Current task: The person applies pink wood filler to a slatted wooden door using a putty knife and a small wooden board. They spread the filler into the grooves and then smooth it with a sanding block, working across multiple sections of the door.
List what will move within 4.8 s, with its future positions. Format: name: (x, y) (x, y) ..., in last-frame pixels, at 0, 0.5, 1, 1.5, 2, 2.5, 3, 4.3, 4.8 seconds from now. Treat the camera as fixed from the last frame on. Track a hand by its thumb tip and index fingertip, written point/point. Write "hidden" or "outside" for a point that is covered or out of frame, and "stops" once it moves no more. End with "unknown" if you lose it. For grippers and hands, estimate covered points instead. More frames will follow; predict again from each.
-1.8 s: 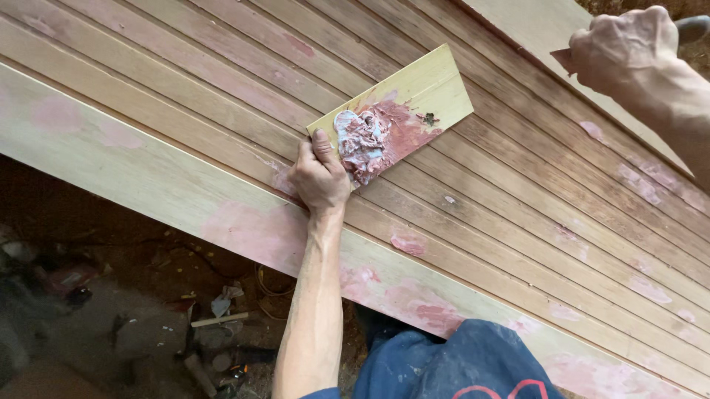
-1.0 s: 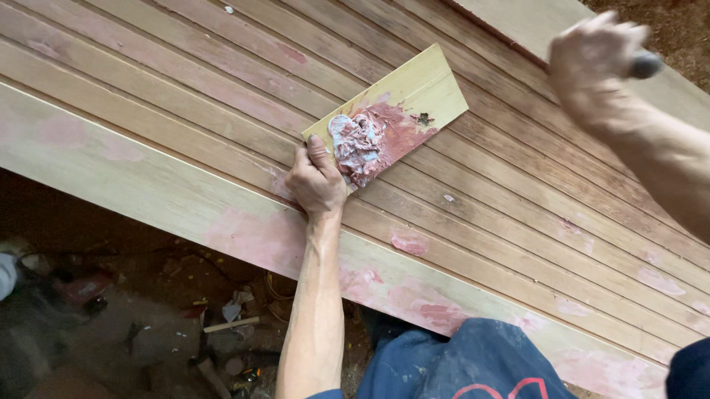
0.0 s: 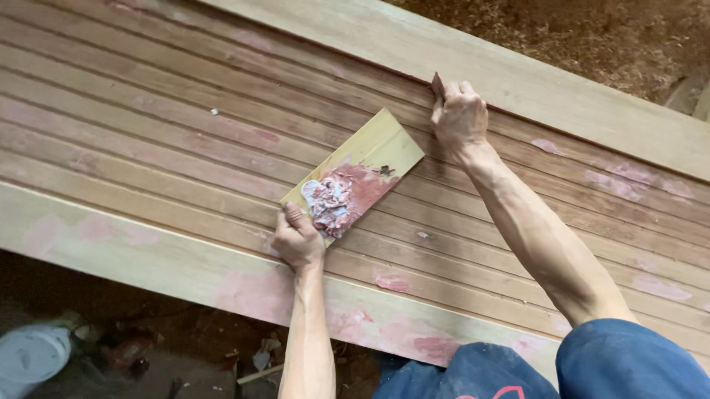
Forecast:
small wooden board with pink filler: (353, 175) (361, 179) (356, 177) (357, 178) (357, 178) (360, 182) (362, 180) (372, 190) (368, 192)
putty knife with dark handle: (446, 109) (562, 147) (541, 94) (533, 111) (562, 116) (401, 94) (501, 134) (540, 103) (567, 165)
left hand: (290, 203)/(299, 209) (297, 201)/(303, 210) (293, 201)/(301, 211) (294, 202)/(302, 212) (294, 201)/(301, 209) (298, 205)/(308, 214) (301, 206)/(307, 217) (310, 215)/(318, 225) (308, 214)/(319, 221)
right hand: (443, 96)/(447, 93) (559, 136)/(561, 143) (527, 102)/(541, 107) (518, 112)/(529, 118) (556, 117)/(557, 115) (393, 81)/(400, 83) (507, 120)/(508, 124) (532, 111)/(519, 118) (549, 150)/(540, 148)

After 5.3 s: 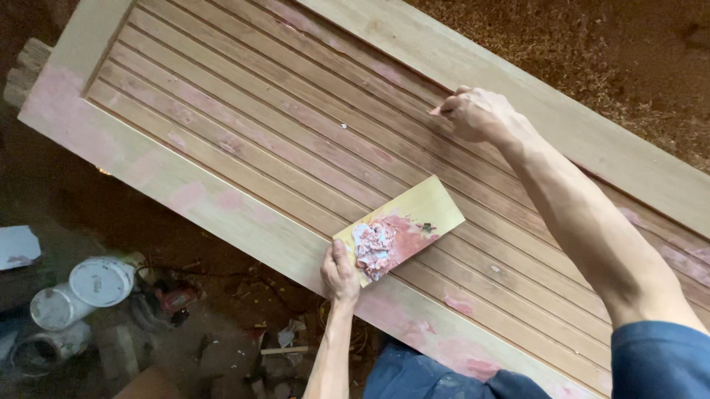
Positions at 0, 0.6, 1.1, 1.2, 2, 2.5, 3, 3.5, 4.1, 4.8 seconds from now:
small wooden board with pink filler: (399, 229) (449, 236) (539, 279) (543, 287) (516, 268) (476, 246) (394, 183) (393, 179) (403, 173) (392, 176)
putty knife with dark handle: (466, 110) (546, 246) (568, 325) (572, 328) (584, 328) (557, 279) (568, 118) (545, 109) (536, 131) (572, 114)
left hand: (337, 242)/(346, 247) (382, 245)/(397, 247) (476, 294)/(483, 279) (491, 300)/(496, 286) (458, 278)/(466, 278) (422, 257)/(432, 254) (354, 225)/(369, 225) (351, 219)/(363, 216) (366, 212)/(376, 210) (353, 215)/(368, 213)
right hand: (447, 120)/(442, 111) (529, 247)/(534, 224) (558, 334)/(572, 315) (558, 336)/(574, 318) (575, 335)/(570, 317) (553, 291)/(530, 276) (547, 132)/(552, 125) (533, 118)/(538, 119) (533, 126)/(536, 138) (556, 125)/(565, 121)

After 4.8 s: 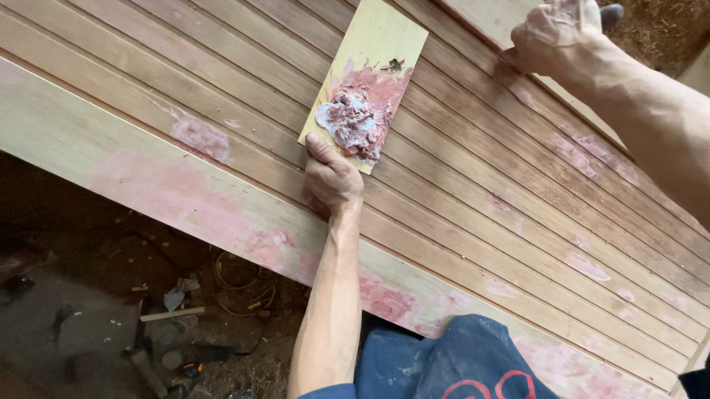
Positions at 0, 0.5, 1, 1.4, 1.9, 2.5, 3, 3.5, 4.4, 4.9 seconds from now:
small wooden board with pink filler: (364, 86) (367, 85) (354, 88) (342, 85) (347, 87) (351, 90) (354, 90) (392, 110) (387, 128) (390, 136)
putty knife with dark handle: (558, 38) (531, 54) (594, 45) (552, 30) (618, 38) (565, 43) (548, 74) (538, 115) (584, 172) (569, 235)
left hand: (312, 136)/(325, 138) (314, 136)/(323, 136) (303, 140)/(316, 143) (293, 145)/(303, 146) (302, 146)/(307, 148) (304, 155)/(306, 150) (308, 155)/(310, 151) (344, 166)/(346, 166) (343, 183)/(342, 183) (344, 182)/(336, 178)
right hand: (538, 49)/(548, 45) (522, 48)/(525, 58) (567, 56)/(572, 57) (527, 45)/(535, 45) (574, 11)/(589, 10) (543, 48)/(554, 52) (557, 41)/(567, 45) (538, 102)/(545, 99) (589, 161)/(588, 169) (576, 215)/(569, 217)

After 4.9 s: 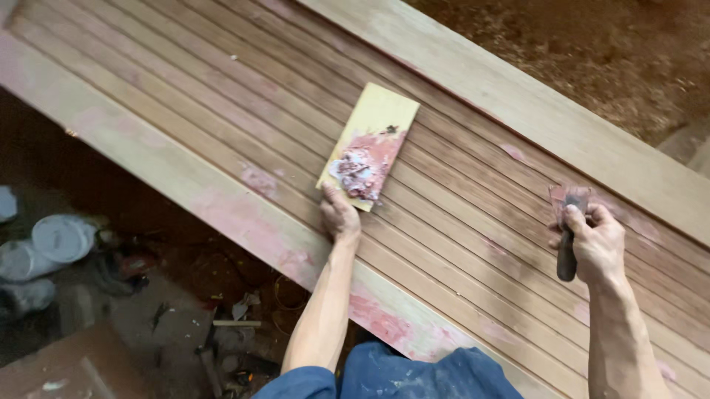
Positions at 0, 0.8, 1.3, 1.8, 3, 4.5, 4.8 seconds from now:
small wooden board with pink filler: (369, 146) (236, 91) (245, 93) (222, 75) (308, 132) (172, 56) (156, 33)
putty knife with dark handle: (570, 229) (294, 35) (298, 32) (442, 111) (309, 167) (291, 101) (357, 18)
left hand: (326, 181)/(334, 186) (190, 128)/(219, 145) (196, 126)/(217, 136) (173, 106)/(186, 114) (236, 149)/(269, 149) (98, 67)/(136, 75) (91, 58)/(127, 65)
right hand: (571, 204)/(568, 210) (290, 27)/(297, 33) (299, 25)/(303, 28) (443, 112)/(446, 114) (302, 175)/(303, 155) (281, 117)/(276, 111) (339, 25)/(347, 4)

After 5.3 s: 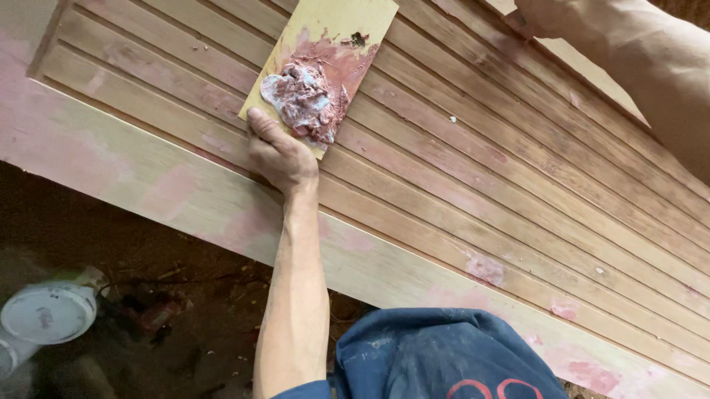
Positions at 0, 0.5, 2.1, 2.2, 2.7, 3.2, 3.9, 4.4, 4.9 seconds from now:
small wooden board with pink filler: (322, 64) (327, 65) (317, 59) (318, 57) (330, 63) (328, 65) (293, 89) (279, 77) (346, 121)
putty knife with dark handle: (538, 16) (537, 3) outside outside outside (578, 18) (511, 51) (684, 157) (522, 12)
left hand: (253, 112)/(262, 104) (260, 109)/(273, 104) (256, 118)/(268, 112) (256, 116)/(271, 114) (264, 118)/(284, 126) (262, 119)/(274, 117) (236, 149)/(262, 154) (228, 130)/(235, 110) (291, 160)/(305, 153)
right hand: (547, 34)/(545, 18) (544, 26)/(543, 20) outside (540, 13)/(562, 13) outside (567, 13)/(578, 17) (519, 50)/(516, 49) (703, 135)/(690, 148) (506, 24)/(514, 4)

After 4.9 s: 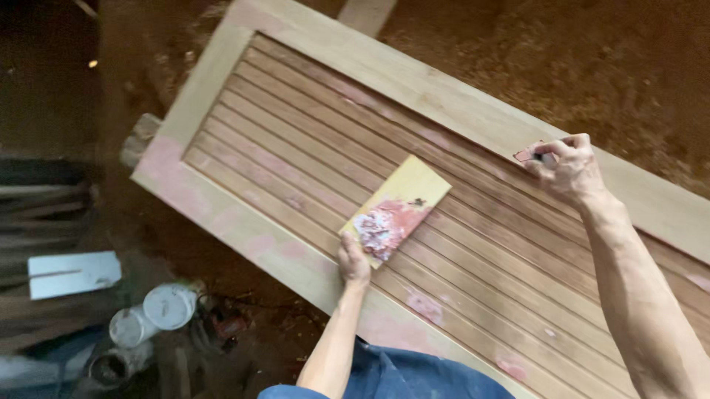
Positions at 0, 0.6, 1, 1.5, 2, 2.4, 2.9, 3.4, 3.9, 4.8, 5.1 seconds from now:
small wooden board with pink filler: (395, 212) (414, 205) (380, 257) (290, 271) (221, 250) (235, 247) (237, 236) (276, 229) (183, 187) (160, 182) (146, 185)
putty knife with dark handle: (546, 158) (535, 251) (528, 308) (382, 312) (303, 228) (308, 226) (364, 231) (281, 264) (241, 264) (227, 231) (225, 202)
left hand: (345, 233)/(359, 229) (366, 225)/(385, 233) (323, 281)/(344, 276) (236, 305)/(260, 293) (173, 290)/(197, 279) (185, 284)/(206, 276) (195, 268)/(221, 261) (226, 256)/(256, 245) (125, 219)/(163, 214) (110, 207)/(142, 205) (96, 209)/(128, 206)
right hand: (532, 165)/(541, 152) (524, 217)/(526, 204) (519, 287)/(519, 276) (372, 291)/(376, 280) (299, 217)/(304, 205) (302, 212)/(304, 212) (357, 218)/(361, 206) (280, 267)/(273, 254) (240, 269)/(236, 256) (225, 223)/(226, 220) (227, 208)/(225, 191)

